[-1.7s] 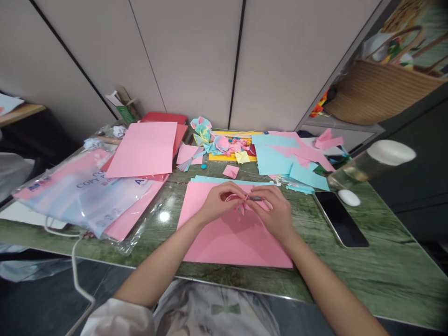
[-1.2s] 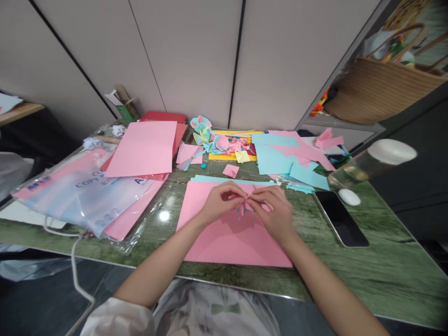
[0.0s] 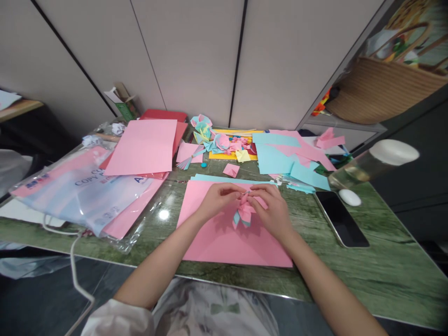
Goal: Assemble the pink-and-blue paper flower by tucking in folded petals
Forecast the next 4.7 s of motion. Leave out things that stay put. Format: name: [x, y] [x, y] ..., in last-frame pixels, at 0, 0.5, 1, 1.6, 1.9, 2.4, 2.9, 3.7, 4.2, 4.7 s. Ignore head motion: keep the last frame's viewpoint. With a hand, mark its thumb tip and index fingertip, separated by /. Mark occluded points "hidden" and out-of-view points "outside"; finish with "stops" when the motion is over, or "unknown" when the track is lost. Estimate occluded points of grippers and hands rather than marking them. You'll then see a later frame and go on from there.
pink-and-blue paper flower: [243, 210] [243, 210] [246, 213] [245, 214] [247, 215] [246, 206] [247, 208] [245, 209] [247, 207] [246, 196]

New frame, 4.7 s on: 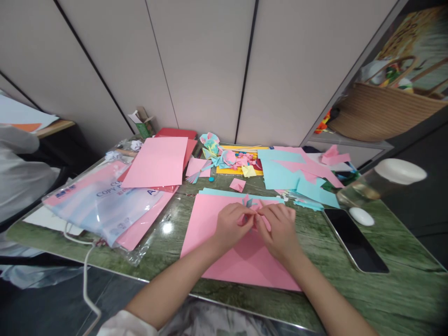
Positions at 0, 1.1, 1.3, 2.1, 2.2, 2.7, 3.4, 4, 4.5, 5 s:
pink-and-blue paper flower: [253, 211] [255, 210] [255, 209] [253, 209] [251, 209] [252, 209] [253, 231] [250, 233] [247, 235] [245, 230]
left hand: [252, 215]/[255, 216] [255, 220]/[259, 219] [256, 220]/[260, 219] [256, 223]/[261, 222] [256, 225]/[263, 224] [255, 221]/[260, 221] [254, 217]/[252, 213] [253, 218]/[251, 216] [253, 222]/[254, 219] [249, 207]/[254, 217]
right hand: [258, 217]/[256, 217] [261, 214]/[261, 222] [262, 213]/[262, 223] [263, 218]/[262, 222] [263, 220]/[261, 225] [262, 215]/[266, 224] [259, 217]/[255, 211] [257, 220]/[256, 219] [255, 221]/[259, 220] [253, 223]/[258, 226]

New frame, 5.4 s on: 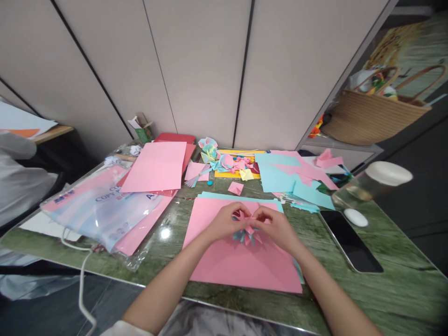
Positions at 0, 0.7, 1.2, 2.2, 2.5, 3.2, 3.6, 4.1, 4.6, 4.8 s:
pink-and-blue paper flower: [245, 230] [245, 232] [247, 232] [249, 245] [249, 239] [247, 234] [248, 240] stops
left hand: [252, 221]/[250, 219] [247, 223]/[245, 219] [250, 222]/[247, 219] [255, 235]/[251, 233] [253, 228]/[249, 228] [246, 225]/[247, 222] [249, 232]/[250, 229] [249, 231]/[249, 230] [247, 231]/[247, 229] [244, 233]/[246, 229]
right hand: [251, 220]/[254, 224] [251, 221]/[251, 223] [252, 219]/[252, 221] [256, 237]/[256, 233] [255, 231]/[255, 227] [252, 225]/[253, 226] [256, 234]/[257, 232] [254, 232]/[256, 232] [253, 233]/[251, 230] [253, 232]/[252, 231]

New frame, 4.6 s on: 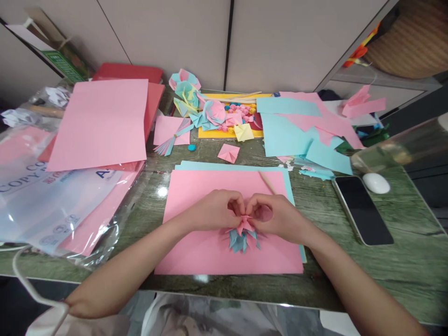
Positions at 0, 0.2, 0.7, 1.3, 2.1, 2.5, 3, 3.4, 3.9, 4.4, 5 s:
pink-and-blue paper flower: [243, 233] [242, 234] [243, 233] [246, 219] [247, 209] [247, 203] [250, 204] [246, 213] [244, 208] stops
left hand: [243, 222]/[243, 218] [239, 224]/[242, 219] [240, 221]/[241, 219] [248, 224]/[252, 213] [243, 218]/[252, 189] [248, 209]/[238, 180] [256, 213]/[232, 180] [251, 220]/[233, 190] [248, 214]/[234, 187] [248, 211]/[233, 184] [250, 213]/[234, 192]
right hand: [251, 221]/[249, 217] [252, 223]/[250, 220] [251, 221]/[250, 219] [257, 214]/[257, 212] [264, 206]/[263, 203] [263, 201]/[263, 198] [270, 205]/[272, 202] [270, 207]/[267, 208] [266, 202]/[261, 205] [264, 203]/[259, 204] [268, 206]/[266, 211]

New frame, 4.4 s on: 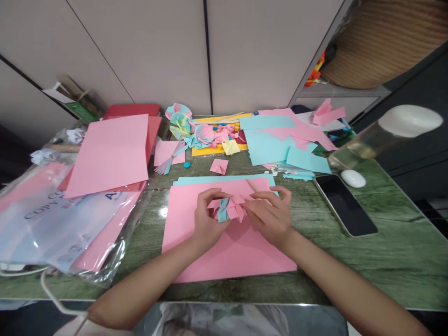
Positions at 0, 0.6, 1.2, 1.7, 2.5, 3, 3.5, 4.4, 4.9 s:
pink-and-blue paper flower: [230, 208] [231, 209] [228, 208] [230, 204] [231, 206] [235, 208] [235, 216] [236, 218] [237, 212]
left hand: [235, 213]/[219, 191] [237, 215]/[220, 197] [232, 210]/[219, 196] [231, 206]/[228, 196] [233, 207]/[230, 197] [234, 213]/[231, 201] [230, 221]/[232, 207] unknown
right hand: [247, 204]/[242, 205] [249, 206]/[247, 210] [243, 213]/[240, 215] [253, 207]/[247, 200] [245, 203]/[235, 201] [248, 206]/[245, 206] [246, 217]/[242, 216] [245, 216]/[244, 219] [244, 213]/[244, 213]

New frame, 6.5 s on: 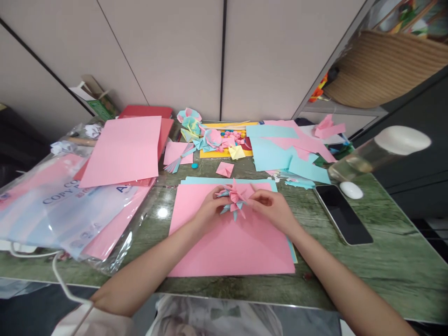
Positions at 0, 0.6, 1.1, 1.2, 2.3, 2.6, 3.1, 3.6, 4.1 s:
pink-and-blue paper flower: [235, 199] [235, 199] [238, 204] [238, 204] [241, 207] [240, 208] [239, 207] [237, 203] [236, 206]
left hand: [234, 202]/[232, 192] [236, 204]/[232, 194] [240, 208]/[236, 196] [242, 210]/[236, 197] [243, 213]/[240, 202] [243, 212]/[240, 201] [242, 210]/[240, 201] [240, 206]/[234, 200] [239, 207]/[235, 200]
right hand: [248, 202]/[250, 205] [250, 206]/[248, 197] [254, 208]/[254, 209] [254, 208]/[255, 210] [253, 209]/[253, 214] [253, 206]/[255, 212] [252, 209]/[247, 210] [247, 209]/[245, 200] [248, 210]/[239, 205]

